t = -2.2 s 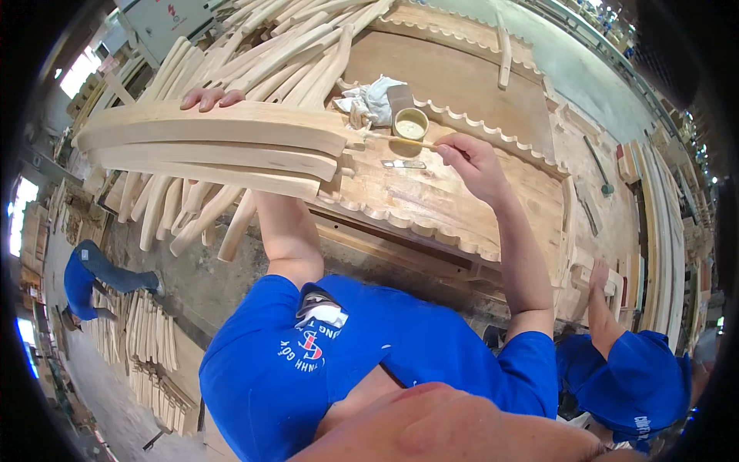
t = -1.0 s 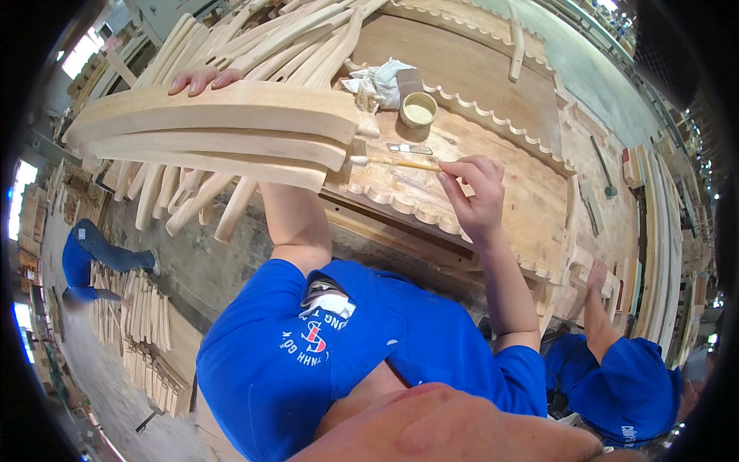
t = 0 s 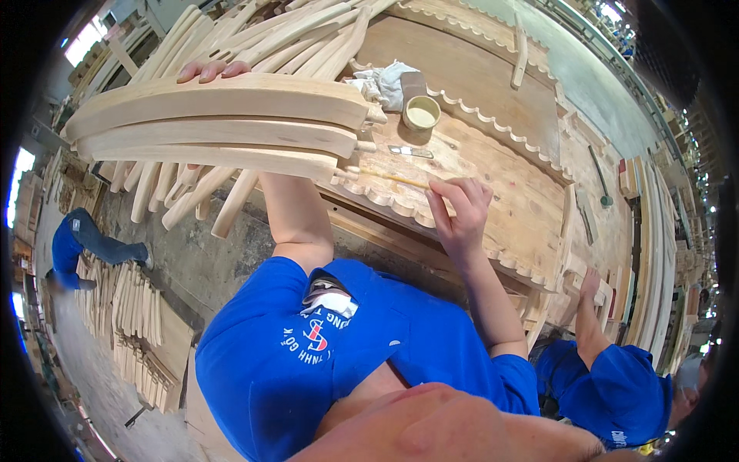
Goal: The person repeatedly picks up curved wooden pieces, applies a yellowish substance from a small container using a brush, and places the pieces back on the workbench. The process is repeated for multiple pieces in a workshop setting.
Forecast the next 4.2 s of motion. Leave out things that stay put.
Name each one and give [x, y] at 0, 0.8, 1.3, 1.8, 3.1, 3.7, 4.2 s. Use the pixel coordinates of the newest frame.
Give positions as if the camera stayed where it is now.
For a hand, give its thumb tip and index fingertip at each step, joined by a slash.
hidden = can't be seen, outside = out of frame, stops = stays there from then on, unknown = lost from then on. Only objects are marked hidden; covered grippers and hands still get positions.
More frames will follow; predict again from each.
bundle of curved wooden slats: [225, 125] [168, 81] [241, 62] [268, 78] [283, 86] [294, 78] [299, 81]
thin yellow glue brush: [393, 178] [454, 122] [440, 112] [445, 119] [449, 107] [452, 119] [461, 129]
left hand: [195, 163]/[186, 77] [155, 111]/[153, 66] [222, 88]/[247, 58] [250, 95]/[291, 76] [262, 96]/[306, 84] [267, 89]/[317, 76] [278, 92]/[327, 78]
right hand: [433, 190]/[435, 188] [474, 132]/[475, 134] [465, 121]/[467, 122] [460, 129]/[462, 128] [479, 121]/[480, 119] [489, 136]/[490, 134] [498, 145]/[501, 145]

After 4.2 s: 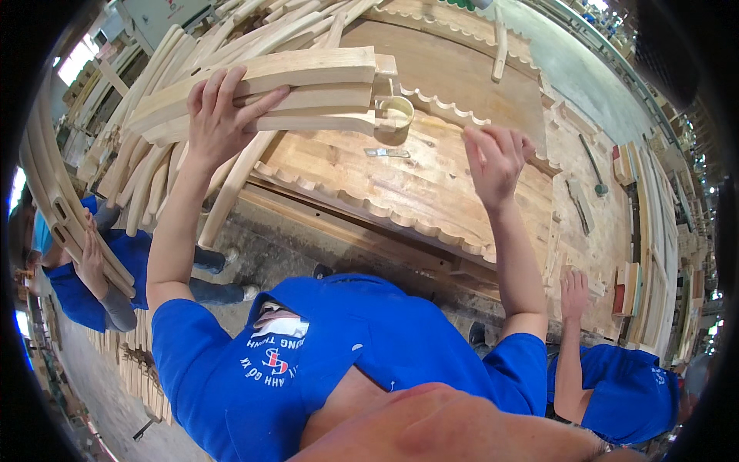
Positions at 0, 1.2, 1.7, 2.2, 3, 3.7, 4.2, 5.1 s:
bundle of curved wooden slats: [263, 95] [283, 79] [307, 93] [302, 146] [289, 168] [291, 218] stops
thin yellow glue brush: [427, 125] [430, 122] [463, 138] [488, 156] [468, 171] [415, 107] [421, 114] [351, 108]
left hand: [246, 107]/[287, 89] [269, 94]/[314, 79] [295, 115]/[339, 93] [282, 166]/[335, 144] [280, 199]/[315, 166] [287, 225]/[296, 205] [276, 215]/[299, 222] [277, 214]/[300, 223]
right hand: [467, 137]/[469, 136] [461, 153]/[463, 155] [500, 175]/[494, 165] [534, 181]/[526, 176] [515, 178]/[508, 177] [432, 95]/[434, 98] [445, 122]/[445, 120] [371, 91]/[374, 87]

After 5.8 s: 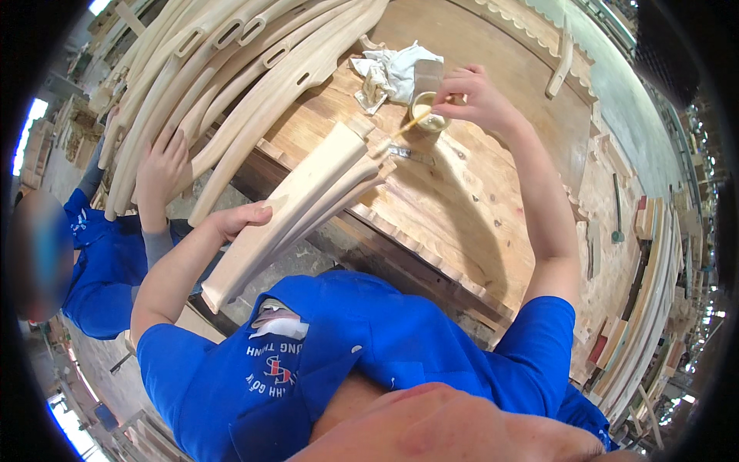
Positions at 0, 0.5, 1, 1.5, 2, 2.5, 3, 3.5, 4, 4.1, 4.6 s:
bundle of curved wooden slats: [294, 211] [295, 210] [293, 212] [294, 208] [308, 175] [580, 321] [561, 319] [548, 306] [545, 315] stops
thin yellow glue brush: [410, 124] [401, 128] [415, 161] [417, 144] [459, 142] [460, 152] stops
left hand: [269, 211]/[299, 211] [268, 211]/[296, 214] [270, 206]/[301, 213] [269, 200]/[298, 214] [278, 207]/[299, 152] [615, 260]/[609, 212] [455, 275]/[466, 244] [378, 264]/[383, 240] [224, 187]/[212, 170] [175, 177]/[158, 154] [162, 195]/[163, 168]
right hand: [436, 110]/[441, 106] [428, 119]/[435, 115] [450, 150]/[455, 145] [447, 148]/[455, 146] [458, 166]/[472, 136] [594, 265]/[621, 216] [569, 312]/[560, 293] [559, 293]/[549, 289] [552, 250]/[558, 238] [523, 230]/[528, 217] [467, 170]/[474, 167]

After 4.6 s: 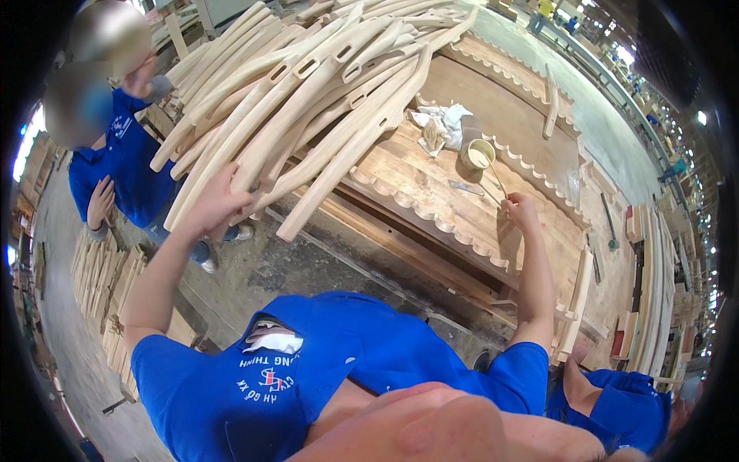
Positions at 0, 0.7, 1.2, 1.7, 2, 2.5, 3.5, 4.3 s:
thin yellow glue brush: [499, 182] [497, 160] [500, 170] [494, 173] [498, 174] [497, 166] [471, 152] [462, 150]
long curved wooden piece with middle slot: [294, 115] [417, 173] [414, 170] [418, 167] stops
left hand: [248, 200]/[244, 177] [361, 280]/[354, 255] [367, 282]/[367, 264] [369, 285]/[358, 255] [372, 285]/[359, 251] [373, 287]/[363, 255] stops
right hand: [503, 200]/[505, 199] [517, 155]/[520, 156] [515, 185]/[516, 182] [505, 191]/[506, 192] [509, 191]/[511, 192] [510, 171]/[512, 174] [492, 175]/[490, 175] [481, 166]/[481, 163]

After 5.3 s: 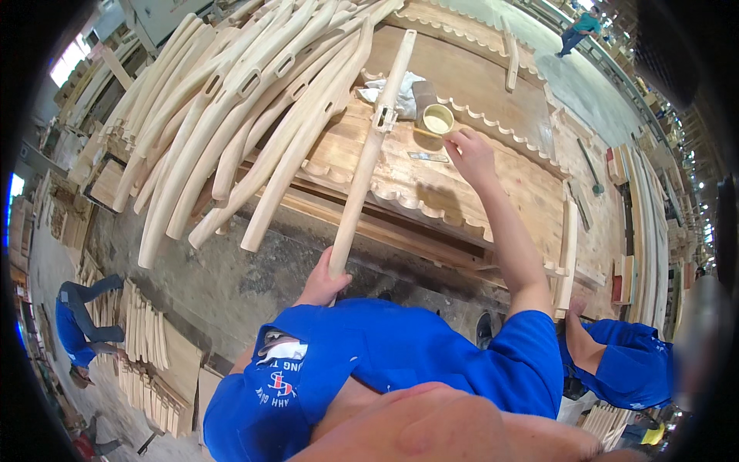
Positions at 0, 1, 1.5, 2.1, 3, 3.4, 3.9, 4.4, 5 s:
thin yellow glue brush: [418, 129] [410, 110] [400, 120] [396, 134] [439, 127] [555, 293] [586, 351] [589, 268] [509, 195]
long curved wooden piece with middle slot: [373, 146] [363, 151] [374, 154] [360, 159] [364, 163] [518, 199] [567, 237] [645, 227] [645, 227]
left hand: [349, 276]/[338, 244] [352, 275]/[342, 246] [355, 275]/[344, 247] [356, 273]/[347, 244] [352, 272]/[347, 240] [447, 287]/[450, 253] [555, 298]/[548, 279] [438, 256]/[447, 227] [171, 115]/[168, 107]
right hand: [447, 141]/[447, 140] [442, 106]/[440, 105] [428, 142]/[424, 137] [425, 146]/[421, 140] [449, 139]/[453, 133] [553, 303]/[557, 299] [567, 365]/[570, 360] [580, 292]/[579, 282] [519, 220]/[518, 218]

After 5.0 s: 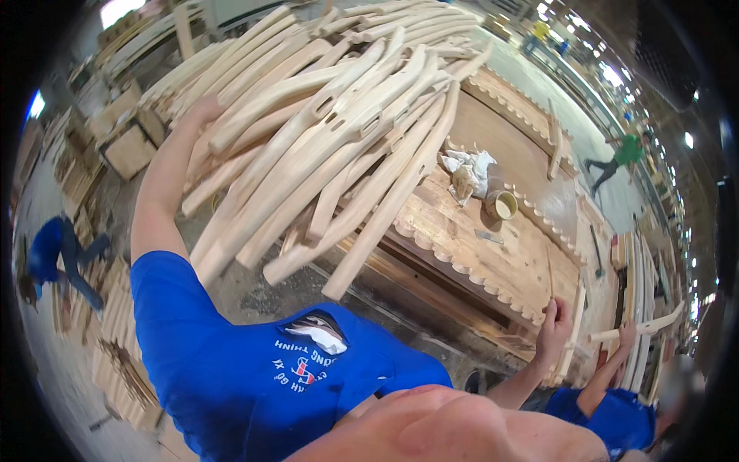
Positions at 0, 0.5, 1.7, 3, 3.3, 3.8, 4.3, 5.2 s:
thin yellow glue brush: [551, 281] [539, 236] [502, 215] [511, 186] [514, 187] [517, 184] [507, 170] [505, 195]
short wooden piece with end slot: hidden [227, 60] [459, 222] hidden [463, 235] [459, 234] stops
left hand: [227, 108]/[223, 97] [224, 81]/[209, 90] [426, 300]/[421, 258] unknown
right hand: [556, 301]/[553, 299] [553, 254]/[553, 254] [511, 223]/[507, 228] [524, 200]/[525, 200] [527, 203]/[528, 203] [534, 187]/[534, 187] [520, 163]/[523, 166] [515, 211]/[516, 208]

